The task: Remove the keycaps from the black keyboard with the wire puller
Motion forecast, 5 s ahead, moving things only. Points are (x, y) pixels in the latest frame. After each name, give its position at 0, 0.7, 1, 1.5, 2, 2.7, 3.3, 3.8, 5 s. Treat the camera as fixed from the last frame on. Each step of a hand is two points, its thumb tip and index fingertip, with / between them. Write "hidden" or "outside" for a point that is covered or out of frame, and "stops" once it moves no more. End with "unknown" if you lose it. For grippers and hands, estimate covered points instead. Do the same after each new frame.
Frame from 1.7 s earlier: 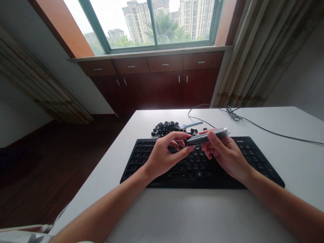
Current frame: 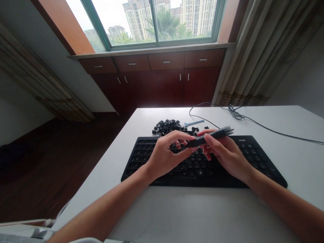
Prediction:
wire keycap puller with dark handle: (209, 137) (218, 138) (226, 135) (208, 136) (207, 134) (204, 140) (195, 147) (205, 145) (206, 140)
left hand: (196, 150)/(195, 140) (203, 162)/(203, 150) (205, 188)/(204, 149) (206, 188)/(202, 156) (201, 184)/(199, 145) (200, 182)/(199, 144) (202, 182)/(206, 154) (202, 171)/(202, 145) (203, 175)/(202, 145)
right hand: (206, 139)/(198, 137) (210, 135)/(204, 145) (220, 130)/(216, 125) (202, 124)/(205, 142) (198, 124)/(204, 143) (195, 131)/(200, 150) (183, 142)/(192, 160) (193, 136)/(199, 159) (198, 129)/(204, 150)

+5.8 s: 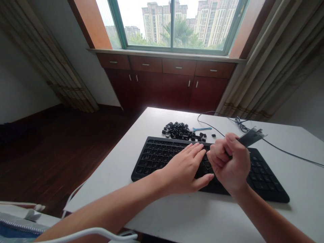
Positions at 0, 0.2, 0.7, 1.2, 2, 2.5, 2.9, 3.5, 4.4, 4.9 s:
wire keycap puller with dark handle: (238, 144) (237, 142) (231, 142) (226, 143) (226, 143) (220, 140) (218, 144) (234, 144) (242, 136) (239, 137)
black keycap: hidden hidden (197, 151) (169, 129) hidden hidden hidden hidden hidden hidden
left hand: (214, 180)/(210, 150) (210, 182)/(208, 160) (195, 153)/(197, 151) (171, 129)/(173, 128) (194, 147)/(196, 142) (211, 177)/(209, 156) (209, 171)/(215, 151) (212, 170)/(215, 149) (216, 185)/(217, 173) (210, 166)/(208, 153)
right hand: (225, 132)/(232, 154) (226, 133)/(233, 151) (223, 132)/(228, 146) (224, 129)/(218, 137) (220, 131)/(221, 148) (210, 132)/(216, 148) (206, 137)/(212, 154) (217, 130)/(224, 152) (234, 124)/(241, 138) (233, 126)/(238, 139)

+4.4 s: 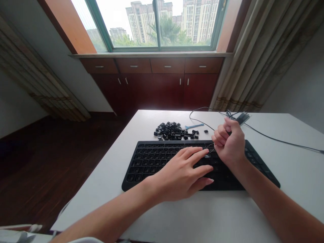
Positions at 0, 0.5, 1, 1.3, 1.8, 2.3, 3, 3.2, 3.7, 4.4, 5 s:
wire keycap puller with dark handle: (231, 130) (229, 131) (226, 131) (225, 130) (222, 131) (219, 132) (208, 133) (210, 132) (212, 135) (216, 136) (215, 135)
left hand: (210, 181)/(211, 169) (202, 163)/(201, 150) (179, 137)/(174, 126) (186, 146)/(184, 134) (200, 165)/(200, 154) (202, 167)/(202, 158) (205, 169)/(202, 161) (204, 163)/(202, 145) (208, 158)/(210, 139) (206, 157)/(209, 141) (204, 158)/(210, 142)
right hand: (222, 119)/(230, 131) (221, 120)/(228, 132) (218, 120)/(224, 133) (218, 119)/(222, 133) (214, 120)/(218, 135) (209, 122)/(215, 138) (197, 129)/(206, 140) (199, 130)/(208, 140) (200, 131)/(209, 140) (208, 130)/(216, 140) (206, 132)/(214, 140)

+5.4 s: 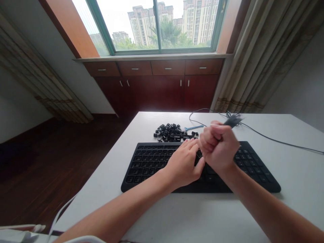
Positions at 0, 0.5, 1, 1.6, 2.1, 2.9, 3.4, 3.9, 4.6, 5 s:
wire keycap puller with dark handle: (222, 131) (227, 131) (225, 132) (225, 132) (224, 130) (235, 134) (224, 143) (221, 147) (221, 149) (210, 145)
black keycap: hidden hidden (193, 160) (170, 130) hidden hidden hidden hidden hidden hidden
left hand: (205, 160)/(207, 145) (207, 172)/(201, 148) (195, 163)/(194, 160) (173, 132)/(171, 133) (204, 169)/(200, 149) (212, 183)/(204, 150) (212, 181)/(204, 153) (211, 180)/(205, 156) (201, 176)/(204, 158) (213, 182)/(203, 156)
right hand: (211, 127)/(221, 137) (221, 123)/(228, 133) (220, 124)/(227, 133) (220, 122)/(224, 131) (230, 112)/(218, 113) (236, 120)/(231, 128) (220, 134)/(213, 132) (215, 140)/(215, 152) (210, 143)/(217, 159) (198, 136)/(204, 153)

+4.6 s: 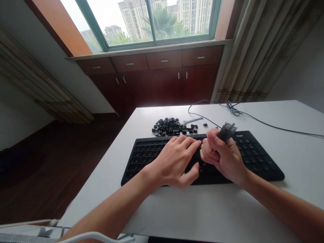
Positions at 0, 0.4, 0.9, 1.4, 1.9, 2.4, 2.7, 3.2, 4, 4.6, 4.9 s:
wire keycap puller with dark handle: (220, 140) (207, 137) (205, 139) (206, 138) (227, 125) (228, 125) (228, 125) (221, 130) (218, 134) (215, 131) (213, 135)
black keycap: hidden hidden hidden hidden hidden (193, 157) (177, 133) hidden hidden hidden hidden
left hand: (201, 169)/(203, 151) (212, 174)/(201, 149) (211, 174)/(209, 145) (209, 168)/(209, 146) (206, 166)/(202, 153) (192, 158)/(193, 158) (178, 134)/(180, 134) (183, 137)/(182, 132) (210, 171)/(204, 147) (211, 173)/(204, 145) (207, 167)/(204, 146)
right hand: (207, 134)/(215, 151) (194, 128)/(202, 145) (191, 132)/(203, 149) (193, 127)/(207, 148) (216, 112)/(227, 130) (217, 113)/(227, 129) (216, 114)/(226, 129) (207, 121)/(218, 137) (203, 124)/(215, 141) (200, 123)/(214, 138) (200, 126)/(210, 143)

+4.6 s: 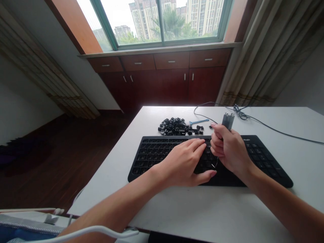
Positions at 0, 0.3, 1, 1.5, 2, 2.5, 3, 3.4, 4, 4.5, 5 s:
wire keycap puller with dark handle: (224, 133) (222, 137) (227, 141) (266, 115) (225, 133) (224, 135) (223, 138) (230, 141) (273, 106) (232, 125) (232, 126)
left hand: (217, 174)/(211, 146) (214, 168)/(211, 147) (220, 170)/(224, 147) (222, 169)/(216, 146) (222, 172)/(220, 150) (220, 172)/(218, 148) (217, 170)/(220, 144) (217, 170)/(218, 145) (220, 170)/(215, 146) (215, 171)/(211, 163) (199, 146)/(199, 145)
right hand: (209, 124)/(222, 140) (209, 127)/(218, 144) (212, 130)/(220, 153) (251, 99)/(262, 129) (210, 122)/(224, 140) (211, 124)/(220, 141) (211, 130)/(217, 150) (217, 130)/(221, 152) (250, 94)/(253, 128) (225, 111)/(231, 126) (225, 114)/(229, 126)

